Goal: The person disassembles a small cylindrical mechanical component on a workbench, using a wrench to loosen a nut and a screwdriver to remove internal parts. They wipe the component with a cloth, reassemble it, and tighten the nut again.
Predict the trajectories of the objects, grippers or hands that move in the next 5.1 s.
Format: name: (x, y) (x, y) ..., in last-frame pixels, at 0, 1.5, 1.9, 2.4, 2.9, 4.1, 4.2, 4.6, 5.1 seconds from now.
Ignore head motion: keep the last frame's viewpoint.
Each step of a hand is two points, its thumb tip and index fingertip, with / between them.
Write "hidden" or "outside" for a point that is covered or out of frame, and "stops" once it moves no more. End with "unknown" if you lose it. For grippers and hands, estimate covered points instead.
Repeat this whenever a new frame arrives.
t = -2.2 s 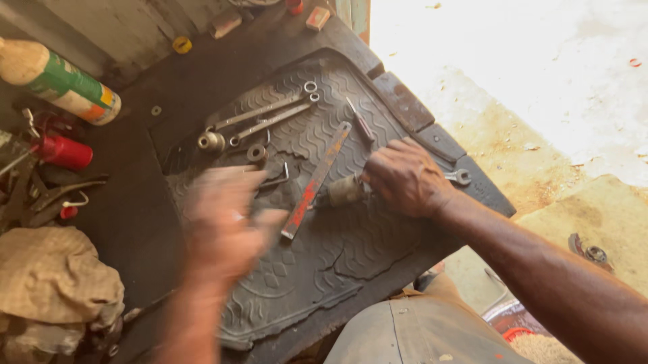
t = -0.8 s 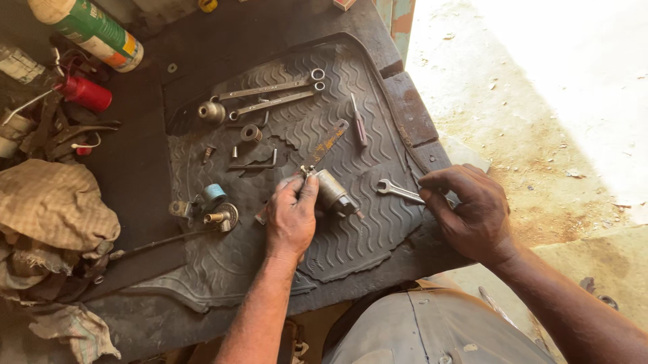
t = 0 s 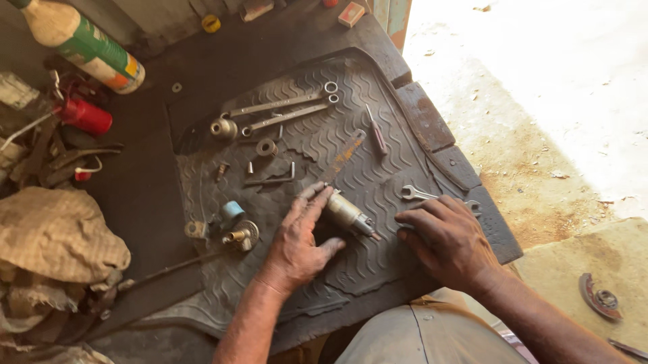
cylindrical metal solenoid: (346, 212) (352, 210) (354, 211) (362, 204) (362, 204) (352, 215) (355, 215) (350, 209) (352, 207)
rusty red hacksaw blade: (332, 172) (332, 172) (332, 172) (330, 172) (350, 152) (387, 198) (398, 209) (382, 193) (385, 190)
left hand: (344, 237)/(327, 188) (365, 236)/(335, 204) (364, 233)/(335, 203) (321, 198)/(309, 185) (354, 201)/(340, 204) (361, 230)/(341, 202) (363, 232)/(342, 201) (359, 222)/(338, 198) (354, 220)/(339, 197)
right hand: (404, 235)/(402, 217) (414, 218)/(415, 203) (442, 198)/(451, 180) (441, 198)/(443, 187) (424, 203)/(423, 176) (388, 208)/(373, 178) (393, 211)/(379, 181) (380, 214)/(363, 187) (378, 208)/(364, 183)

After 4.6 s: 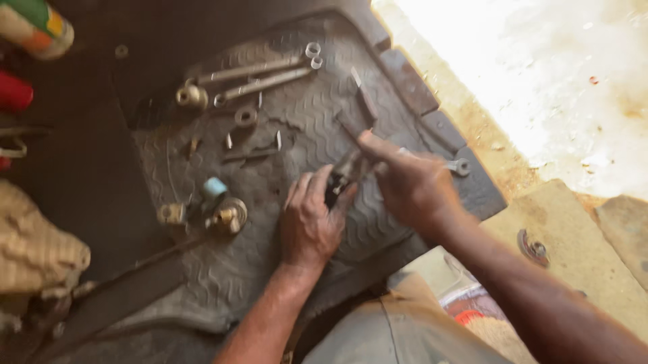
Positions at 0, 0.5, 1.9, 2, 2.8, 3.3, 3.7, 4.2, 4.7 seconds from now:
cylindrical metal solenoid: (345, 175) (347, 173) (357, 161) (353, 170) (354, 168) (356, 164) (348, 168) (342, 162) (343, 162)
rusty red hacksaw blade: (377, 157) (378, 154) (370, 184) (377, 168) (378, 162) (373, 179) (380, 154) (360, 186) (361, 175)
right hand: (379, 176)/(361, 149) (374, 172)/(360, 147) (384, 194)/(366, 166) (388, 192)/(370, 164) (387, 181)/(372, 154) (380, 192)/(366, 161) (386, 179)/(374, 152) (372, 190)/(358, 164) (378, 178)/(364, 155)

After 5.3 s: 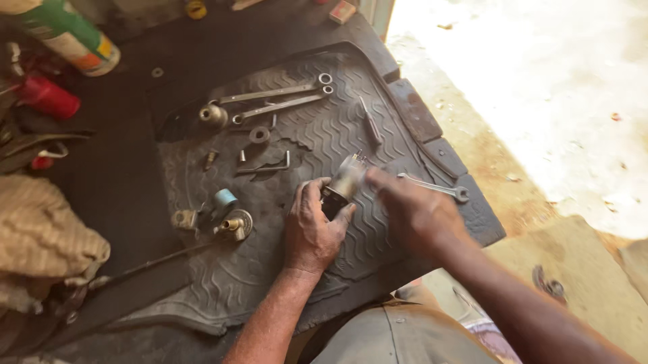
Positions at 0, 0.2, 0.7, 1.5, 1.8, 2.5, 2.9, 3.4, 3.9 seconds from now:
cylindrical metal solenoid: (343, 186) (345, 185) (370, 191) (371, 197) (369, 198) (372, 191) (374, 191) (369, 194) (370, 195)
rusty red hacksaw blade: (373, 180) (395, 169) (424, 171) (402, 183) (395, 183) (468, 134) (466, 165) (431, 122) (413, 113)
left hand: (354, 207)/(329, 181) (358, 205)/(328, 178) (384, 205)/(348, 178) (397, 221)/(356, 192) (395, 214)/(356, 192) (404, 214)/(357, 193) (399, 222)/(357, 182) stops
right hand: (386, 192)/(373, 169) (398, 186)/(389, 162) (432, 187)/(415, 165) (410, 201)/(391, 183) (408, 198)/(388, 178) (453, 143)/(451, 123) (425, 208)/(427, 197) (399, 170)/(399, 160) (387, 167)/(386, 160)

